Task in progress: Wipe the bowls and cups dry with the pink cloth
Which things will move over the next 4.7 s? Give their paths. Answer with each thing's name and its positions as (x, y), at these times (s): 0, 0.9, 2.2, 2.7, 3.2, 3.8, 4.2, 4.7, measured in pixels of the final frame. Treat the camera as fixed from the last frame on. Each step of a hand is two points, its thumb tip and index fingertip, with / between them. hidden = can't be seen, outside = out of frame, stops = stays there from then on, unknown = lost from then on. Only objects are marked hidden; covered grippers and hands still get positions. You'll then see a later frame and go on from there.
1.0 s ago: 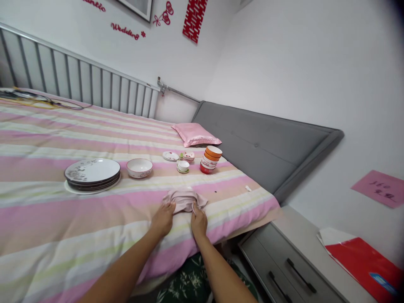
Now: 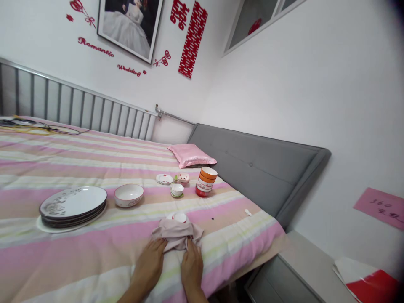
pink cloth: (177, 233) (178, 228) (175, 220) (174, 223) (174, 239) (214, 217) (177, 234) (174, 237)
left hand: (161, 252)/(167, 242) (172, 254)/(180, 247) (162, 213)/(162, 215) stops
right hand: (190, 252)/(187, 239) (177, 224)/(192, 218) (165, 224)/(168, 220) (166, 236)/(162, 232) (186, 256)/(174, 244) (218, 216)/(216, 210) (182, 232)/(179, 212) (176, 232)/(181, 213)

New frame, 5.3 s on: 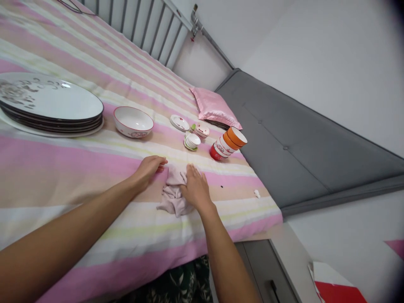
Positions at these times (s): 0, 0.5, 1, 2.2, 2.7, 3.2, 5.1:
pink cloth: (175, 190) (173, 191) (176, 189) (181, 187) (183, 188) (183, 189) (193, 201)
right hand: (183, 184)/(187, 166) (183, 184)/(186, 167) (174, 184)/(190, 160) (175, 190)/(201, 178) (180, 197)/(199, 183) (182, 202)/(198, 186) (205, 197)/(200, 194)

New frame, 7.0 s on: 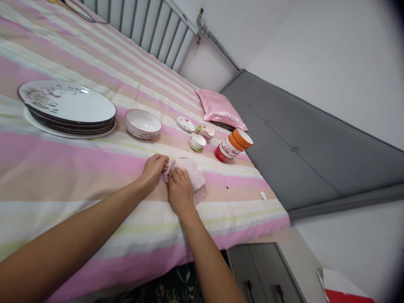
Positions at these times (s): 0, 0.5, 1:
pink cloth: (188, 173) (181, 185) (204, 193)
right hand: (169, 180)/(165, 175) (171, 197)/(167, 186) (214, 202)/(210, 193)

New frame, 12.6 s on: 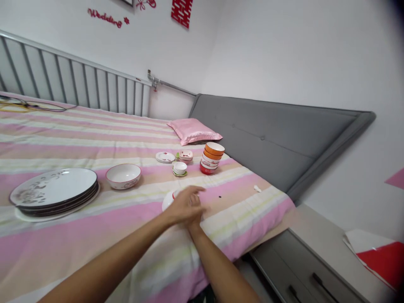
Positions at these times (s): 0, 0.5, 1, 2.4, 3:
pink cloth: hidden (194, 189) hidden hidden (185, 160)
white bowl with red foot ring: (171, 200) (180, 204) (186, 185) (190, 174) (188, 174)

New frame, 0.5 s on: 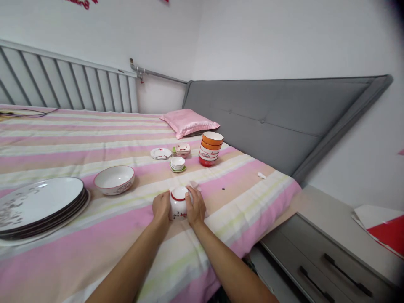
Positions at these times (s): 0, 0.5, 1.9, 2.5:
pink cloth: (193, 186) hidden hidden (180, 155)
white bowl with red foot ring: (179, 205) (184, 183) (187, 170) (186, 170)
right hand: (188, 193)/(187, 186) (196, 168)/(192, 170) (182, 160)/(180, 159) (191, 156)/(183, 157)

